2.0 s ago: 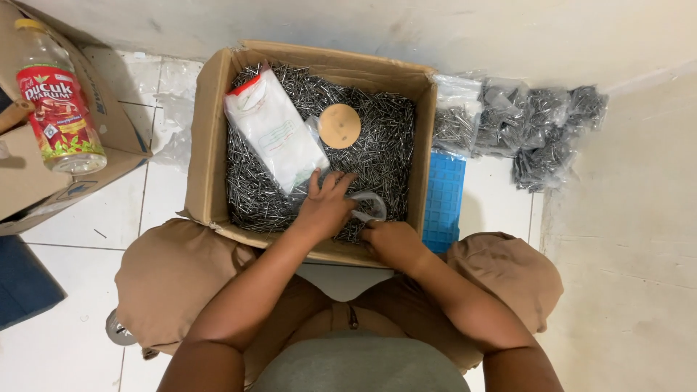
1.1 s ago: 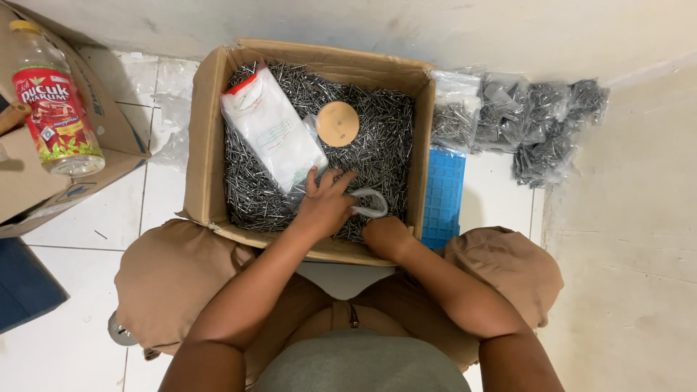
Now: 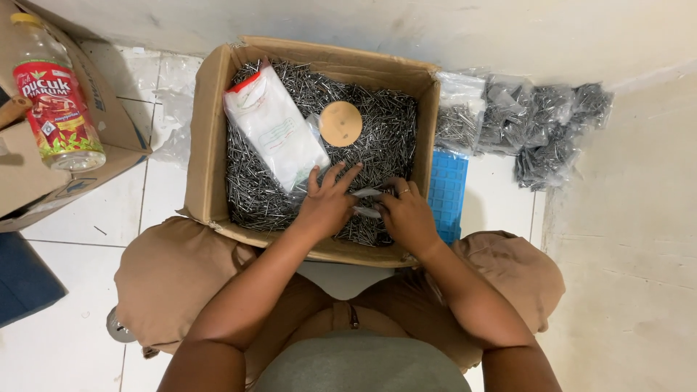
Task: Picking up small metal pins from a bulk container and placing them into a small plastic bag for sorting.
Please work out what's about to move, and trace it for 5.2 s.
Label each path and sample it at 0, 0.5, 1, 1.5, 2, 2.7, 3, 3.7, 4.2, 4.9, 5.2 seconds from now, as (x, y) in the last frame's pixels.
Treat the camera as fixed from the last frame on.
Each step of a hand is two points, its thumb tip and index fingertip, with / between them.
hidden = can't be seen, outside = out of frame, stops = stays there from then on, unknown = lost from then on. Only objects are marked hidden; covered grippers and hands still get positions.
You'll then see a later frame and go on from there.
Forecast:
right hand: (379, 203)/(378, 201) (377, 237)/(385, 243) (371, 236)/(377, 242) (371, 237)/(376, 239) (374, 242)/(380, 238) (379, 208)/(379, 203) (382, 207)/(381, 201) stops

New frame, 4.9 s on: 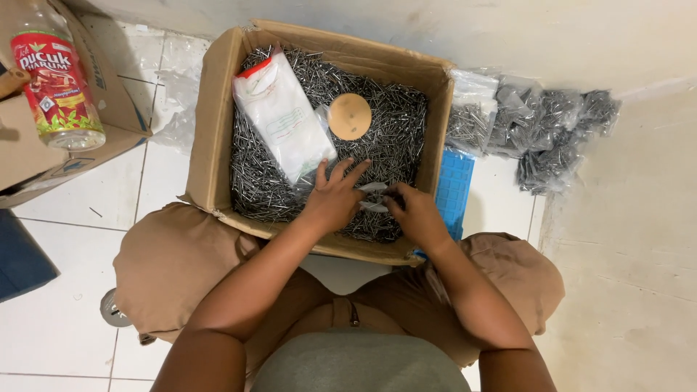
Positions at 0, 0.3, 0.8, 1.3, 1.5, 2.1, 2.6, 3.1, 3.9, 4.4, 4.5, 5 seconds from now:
right hand: (388, 201)/(386, 193) (391, 202)/(389, 192) (384, 207)/(383, 197) (390, 208)/(383, 199) (393, 206)/(384, 198) (393, 205)/(382, 189) (391, 202)/(389, 177) (386, 206)/(383, 189) (374, 228)/(369, 219) (389, 218)/(383, 206) (388, 211)/(383, 201) (373, 235)/(374, 234)

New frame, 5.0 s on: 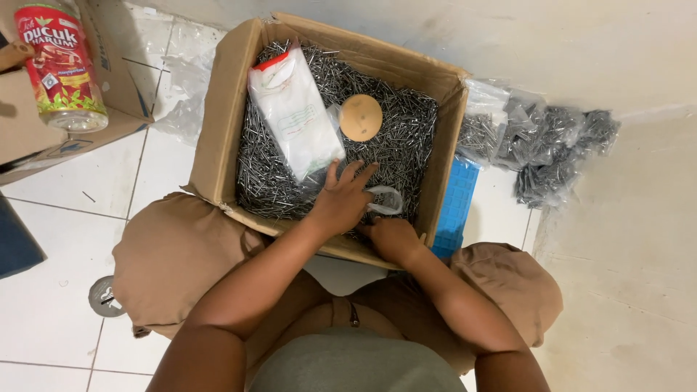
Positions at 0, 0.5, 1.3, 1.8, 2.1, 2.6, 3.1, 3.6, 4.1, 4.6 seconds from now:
right hand: (374, 237)/(374, 236) (375, 238)/(373, 235) (396, 203)/(397, 197) (383, 245)/(385, 241) (380, 243)/(381, 238) (381, 247)/(378, 239) (399, 222)/(401, 218) (394, 202)/(396, 200) stops

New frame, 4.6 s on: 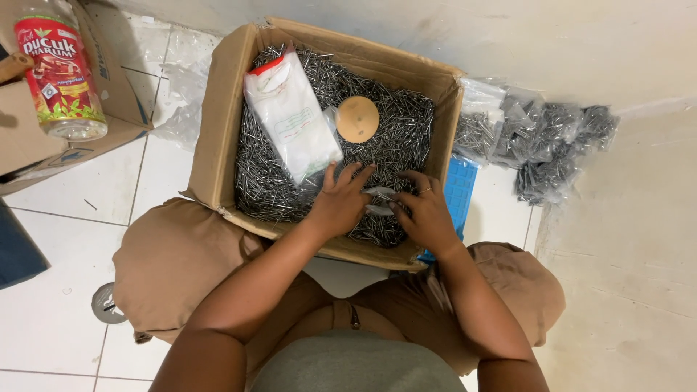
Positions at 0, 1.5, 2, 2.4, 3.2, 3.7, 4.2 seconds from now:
right hand: (391, 205)/(392, 200) (390, 204)/(386, 196) (390, 202)/(386, 196) (389, 200)/(384, 193) (379, 246)/(387, 247) (377, 237)/(382, 240) (384, 241)/(379, 235)

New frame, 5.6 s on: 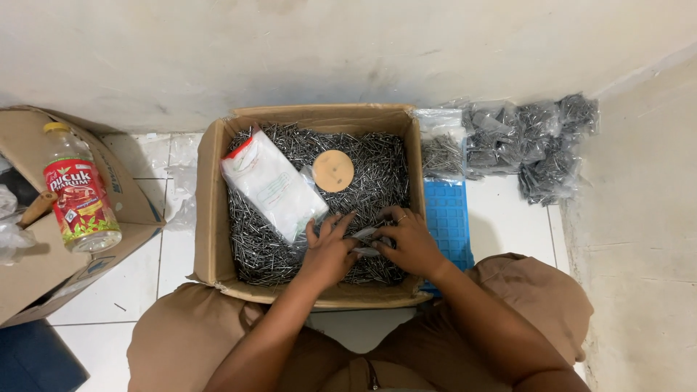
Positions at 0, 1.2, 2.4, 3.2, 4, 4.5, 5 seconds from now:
left hand: (359, 254)/(357, 247) (350, 250)/(351, 244) (351, 248)/(351, 243) (348, 246)/(349, 239) (347, 246)/(347, 239) (347, 239)/(349, 235) (349, 238)/(349, 233)
right hand: (377, 244)/(377, 241) (376, 236)/(373, 232) (378, 235)/(375, 233) (372, 236)/(372, 233) (370, 241)/(370, 231) (370, 272)/(374, 273) (369, 269)/(371, 270)

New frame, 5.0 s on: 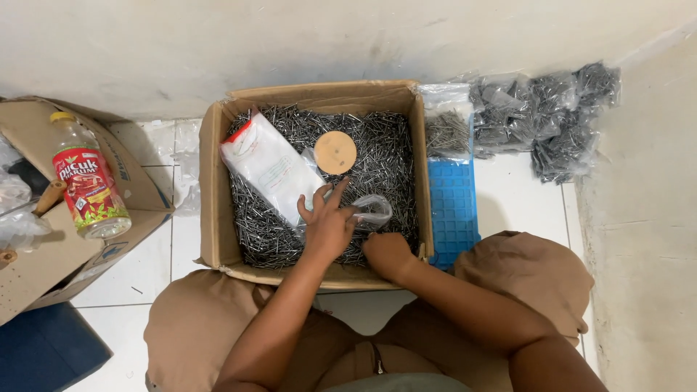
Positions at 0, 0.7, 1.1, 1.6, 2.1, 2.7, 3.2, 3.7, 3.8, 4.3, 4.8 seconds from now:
right hand: (376, 250)/(377, 251) (386, 216)/(385, 212) (384, 215)/(385, 212) (385, 210)/(384, 206) (380, 221)/(378, 213) (379, 253)/(384, 261) (378, 254)/(385, 260) (394, 223)/(393, 214) (391, 222)/(388, 212) (386, 214)/(386, 208) (376, 254)/(382, 261)

